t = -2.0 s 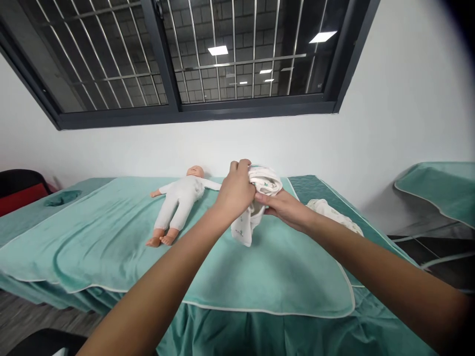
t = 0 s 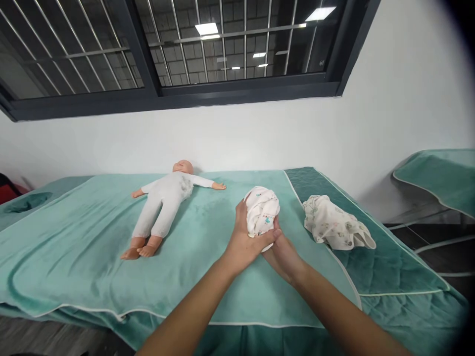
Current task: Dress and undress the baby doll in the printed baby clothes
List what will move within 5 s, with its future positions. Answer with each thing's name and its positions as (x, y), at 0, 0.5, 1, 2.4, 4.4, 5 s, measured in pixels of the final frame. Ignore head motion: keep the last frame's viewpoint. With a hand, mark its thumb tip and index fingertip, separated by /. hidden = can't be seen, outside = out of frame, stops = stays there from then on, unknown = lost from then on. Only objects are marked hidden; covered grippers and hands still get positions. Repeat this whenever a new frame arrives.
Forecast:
white baby garment with teal prints: (261, 212) (257, 215) (264, 221) outside outside hidden
right hand: (272, 215)/(251, 204) (284, 210)/(275, 197) unknown

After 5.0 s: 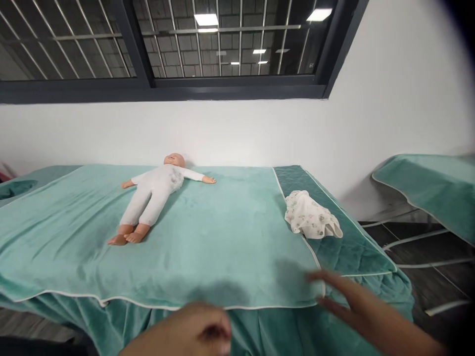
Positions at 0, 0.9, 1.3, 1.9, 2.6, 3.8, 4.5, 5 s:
cream printed long-sleeved baby shirt: (309, 215) (241, 202) (241, 193) (231, 213) (242, 206) (241, 220) stops
cream printed baby pants: (324, 223) (249, 222) (250, 216) (246, 234) (277, 209) (317, 187) (309, 203) (318, 213)
left hand: (222, 338)/(224, 332) (236, 205)/(236, 191) (227, 201)/(231, 198) (219, 195)/(234, 194) (208, 198)/(217, 192) (214, 198)/(215, 192) stops
right hand: (322, 287)/(318, 268) (247, 184)/(246, 191) (254, 163)/(253, 169) (237, 214)/(237, 211) (278, 194)/(276, 193) (322, 177)/(332, 172) (306, 205)/(312, 199) (274, 209)/(272, 202)

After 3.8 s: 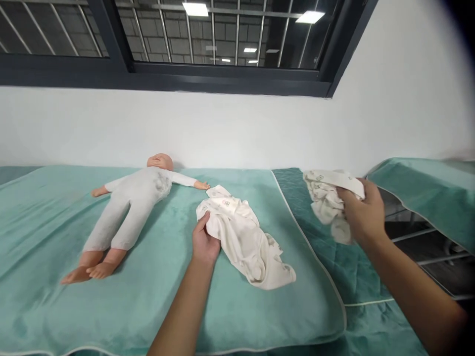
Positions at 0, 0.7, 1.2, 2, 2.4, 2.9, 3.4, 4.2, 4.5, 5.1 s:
cream printed long-sleeved baby shirt: (243, 237) (245, 237) (245, 237) (267, 233) (261, 249) (243, 217) (251, 233) (234, 239) (234, 233) (232, 226)
cream printed baby pants: (332, 198) (318, 214) (331, 225) stops
left hand: (211, 212)/(211, 204) (213, 211)/(214, 204) (210, 210)/(213, 203) (196, 184)/(179, 170) (249, 188)/(248, 185) (195, 181)/(217, 167) (182, 198)/(189, 198) (200, 201)/(196, 203) stops
right hand: (340, 187)/(349, 180) (314, 215)/(319, 208) (282, 223)/(278, 214) (269, 175)/(258, 173) (272, 186)/(263, 185) (305, 180)/(285, 178) (318, 195)/(307, 191) (265, 199)/(263, 198) (264, 198)/(264, 196) (259, 195)/(259, 192)

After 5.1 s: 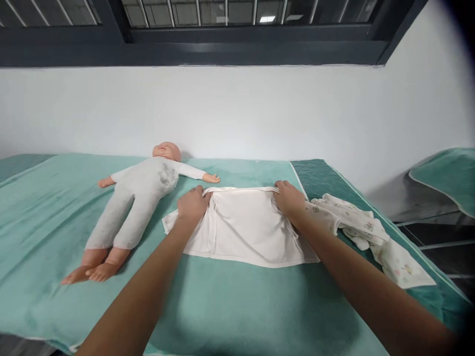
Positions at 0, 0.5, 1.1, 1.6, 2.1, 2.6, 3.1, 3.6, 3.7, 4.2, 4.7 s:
cream printed long-sleeved baby shirt: (243, 225) (245, 227) (245, 226) (247, 225) (246, 219) (247, 211) stops
left hand: (210, 193)/(202, 194) (209, 192)/(207, 191) (209, 191)/(205, 188) (234, 205)/(231, 196) (235, 199)/(228, 186) (236, 194)/(229, 179) (236, 195)/(229, 181) (235, 195)/(229, 186) (235, 196)/(229, 186) (235, 196)/(230, 187) (225, 229)/(225, 230)
right hand: (275, 191)/(275, 187) (276, 191)/(274, 189) (271, 190)/(267, 185) (257, 202)/(261, 190) (253, 200)/(258, 187) (254, 195)/(261, 180) (254, 194)/(261, 179) (252, 195)/(259, 184) (253, 195)/(259, 184) (256, 197)/(255, 189) (253, 199)/(252, 189)

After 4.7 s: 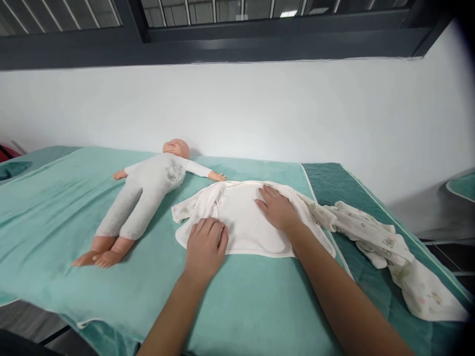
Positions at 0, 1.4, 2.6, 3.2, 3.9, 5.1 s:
left hand: (226, 228)/(226, 229) (171, 214)/(174, 197) (187, 208)/(184, 208) stops
right hand: (258, 200)/(259, 189) (220, 205)/(220, 196) (350, 200)/(349, 195) (348, 211)/(336, 203) (334, 194)/(334, 194) (346, 195)/(347, 188)

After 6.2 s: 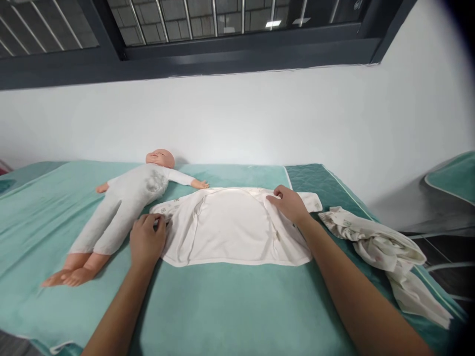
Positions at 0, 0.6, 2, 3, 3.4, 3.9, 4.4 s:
left hand: (162, 218)/(162, 218) (290, 237)/(281, 225) (305, 263)/(308, 260) (315, 270)/(304, 266) (314, 273)/(310, 265) (311, 273)/(304, 260) (306, 256)/(303, 254)
right hand: (269, 196)/(274, 197) (278, 192)/(279, 188) (277, 191)/(281, 196) (281, 196)/(278, 189) (272, 202)/(264, 199) (263, 208)/(257, 195) (289, 196)/(290, 199)

